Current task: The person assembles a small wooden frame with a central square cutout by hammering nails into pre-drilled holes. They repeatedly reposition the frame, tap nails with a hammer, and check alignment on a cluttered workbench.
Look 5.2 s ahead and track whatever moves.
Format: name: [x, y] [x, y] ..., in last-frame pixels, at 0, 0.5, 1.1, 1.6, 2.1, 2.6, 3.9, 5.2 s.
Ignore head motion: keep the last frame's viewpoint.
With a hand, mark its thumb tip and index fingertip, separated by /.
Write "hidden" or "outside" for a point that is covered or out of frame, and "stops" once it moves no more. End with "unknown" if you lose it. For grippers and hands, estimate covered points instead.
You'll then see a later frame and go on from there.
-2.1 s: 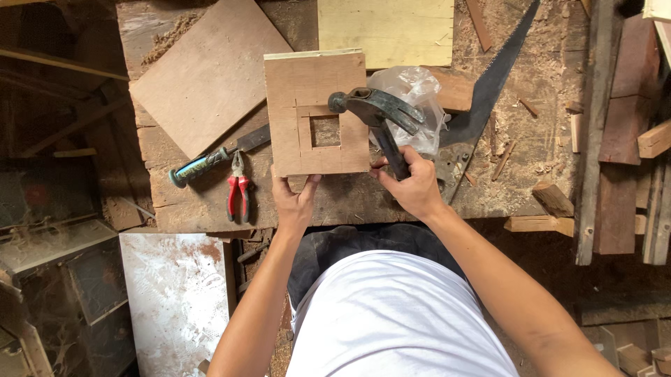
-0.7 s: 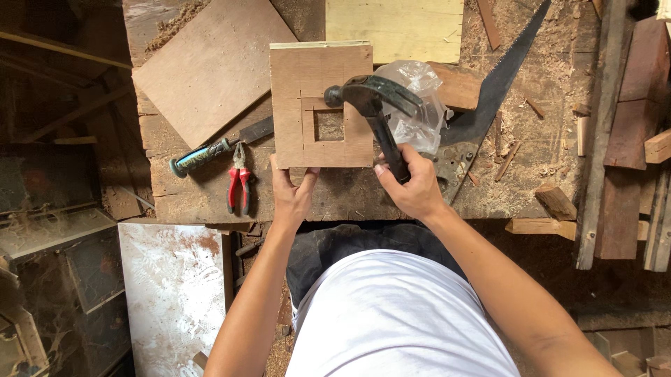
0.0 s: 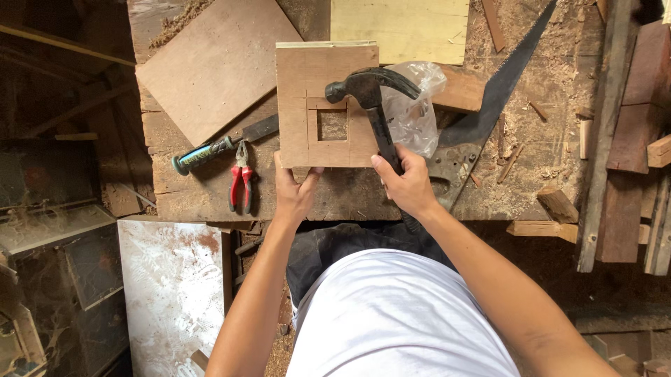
black claw hammer: [384, 138] [387, 139] [396, 136] stops
left hand: [321, 164]/[301, 153] [324, 166]/[302, 153] [322, 168]/[304, 156] [316, 166]/[304, 156] [318, 168]/[305, 155] [323, 168]/[320, 155] [325, 168]/[322, 155] [309, 152]/[311, 148]

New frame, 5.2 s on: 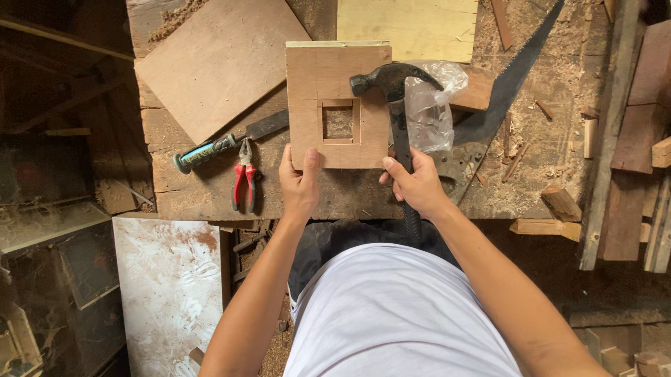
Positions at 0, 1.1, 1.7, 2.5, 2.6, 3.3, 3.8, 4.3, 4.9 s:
plywood box frame with square cutout: [339, 106] [332, 107] [330, 99] [331, 97] [328, 100] stops
black claw hammer: [401, 137] [396, 139] [392, 139] [430, 182] [421, 205] [405, 166] [403, 167] [412, 162] [422, 204]
clear plastic bag: [432, 106] [432, 106] [432, 106] [454, 132] [445, 155] [436, 178] [436, 178] [465, 160] [467, 164]
left hand: [311, 151]/[313, 146] [340, 154]/[339, 143] [367, 177]/[385, 127] [363, 171]/[378, 113] [362, 174]/[377, 113] [358, 170]/[373, 109] [362, 170]/[373, 110] [347, 172]/[373, 107] [351, 174]/[363, 111]
right hand: [386, 158]/[385, 159] [383, 161]/[384, 161] [379, 159]/[376, 154] [425, 210]/[431, 196] [418, 229]/[428, 212] [373, 176]/[386, 169] [370, 178]/[380, 179] [396, 183]/[404, 175] [415, 220]/[419, 209]

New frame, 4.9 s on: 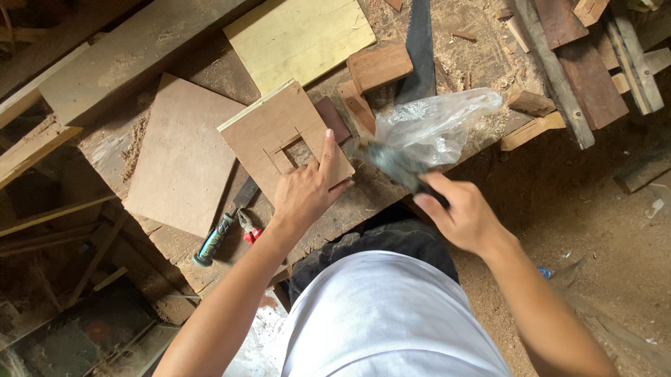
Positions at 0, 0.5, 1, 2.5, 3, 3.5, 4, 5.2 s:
black claw hammer: [417, 183] [416, 204] [425, 195] [449, 244] [429, 208] [436, 206] [423, 215] [465, 216]
left hand: [348, 189]/[323, 134] [315, 182]/[327, 135] [347, 187]/[325, 130] [321, 192]/[326, 132] [329, 195]/[326, 133] [327, 188]/[329, 130] [321, 181]/[330, 132] [321, 183]/[328, 130]
right hand: [419, 201]/[418, 187] [413, 218]/[419, 212] [428, 216]/[426, 209] [440, 246]/[439, 229] [425, 226]/[430, 219] [433, 228]/[429, 219] [419, 225]/[428, 208] [469, 227]/[486, 221]

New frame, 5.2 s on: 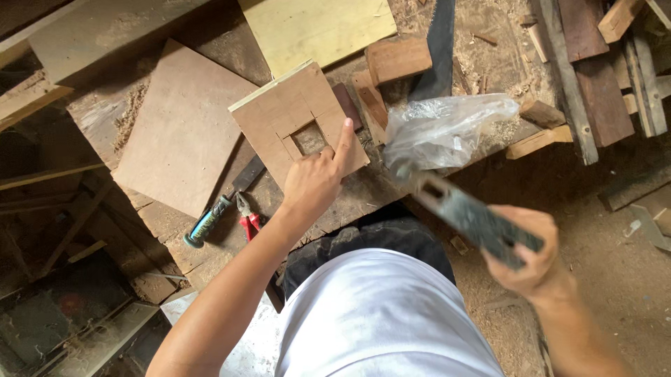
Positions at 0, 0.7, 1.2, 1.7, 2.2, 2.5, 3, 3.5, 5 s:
black claw hammer: [480, 223] [475, 241] [434, 189] [432, 217] [441, 188] [436, 210] [427, 200] [420, 202] [426, 195]
left hand: [330, 173]/[346, 120] [331, 177]/[346, 122] [356, 181]/[347, 123] [342, 183]/[346, 126] [331, 170]/[347, 126] [333, 175]/[346, 128] [342, 180]/[343, 126] [333, 172]/[341, 126] [339, 176]/[344, 128]
right hand: [484, 234]/[501, 230] [443, 231]/[451, 215] [430, 202]/[438, 198] [425, 228]/[438, 208] [434, 197]/[448, 178] [426, 223]/[438, 204] [423, 209]/[433, 193] [416, 211]/[425, 188] [425, 207]/[434, 187]

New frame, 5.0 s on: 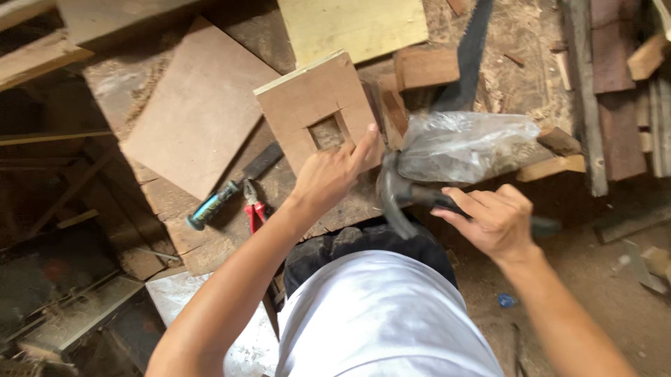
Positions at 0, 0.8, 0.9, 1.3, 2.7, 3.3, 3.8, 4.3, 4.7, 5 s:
plywood box frame with square cutout: [319, 119] [323, 122] [326, 123] [324, 122] [304, 141] [300, 140] [290, 140] [297, 125] [303, 126] [308, 130]
black claw hammer: [442, 201] [428, 215] [448, 207] [461, 190] [377, 115] [370, 141] [368, 142] [393, 128] [400, 129] [400, 135]
left hand: [356, 173]/[371, 125] [354, 171]/[372, 129] [358, 181]/[374, 132] [365, 185]/[374, 131] [303, 144]/[292, 105] [333, 193]/[311, 134] [333, 198]/[312, 136] [356, 176]/[339, 126] [360, 175]/[350, 127] [360, 178]/[356, 129]
right hand: [440, 213]/[452, 194] [436, 229]/[448, 221] [444, 223]/[453, 219] [465, 212]/[462, 220] [361, 145]/[368, 132] [353, 178]/[357, 159] [351, 180]/[355, 162] [372, 164]/[376, 140] [380, 159]/[385, 140] [382, 163]/[385, 144]

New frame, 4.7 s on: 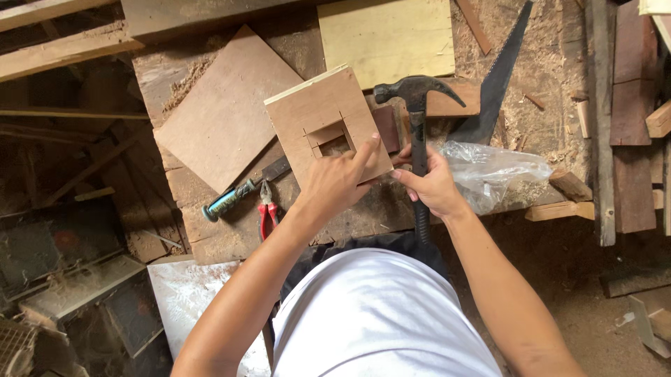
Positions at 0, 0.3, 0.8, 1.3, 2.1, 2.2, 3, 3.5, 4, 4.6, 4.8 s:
black claw hammer: [418, 149] [417, 154] [415, 149] [417, 144] [427, 136] stops
left hand: [375, 186]/[372, 140] [373, 190]/[378, 142] [385, 184]/[377, 140] [374, 189]/[377, 142] [367, 186]/[377, 141] [368, 184]/[377, 140] [362, 178]/[375, 140] [365, 182]/[375, 143] [365, 179]/[373, 143] [367, 184]/[373, 143] [374, 188]/[373, 142]
right hand: [396, 174]/[402, 157] [397, 179]/[401, 162] [396, 176]/[400, 159] [402, 162]/[406, 151] [392, 172]/[383, 157] [390, 172]/[378, 160] [390, 170]/[379, 164] stops

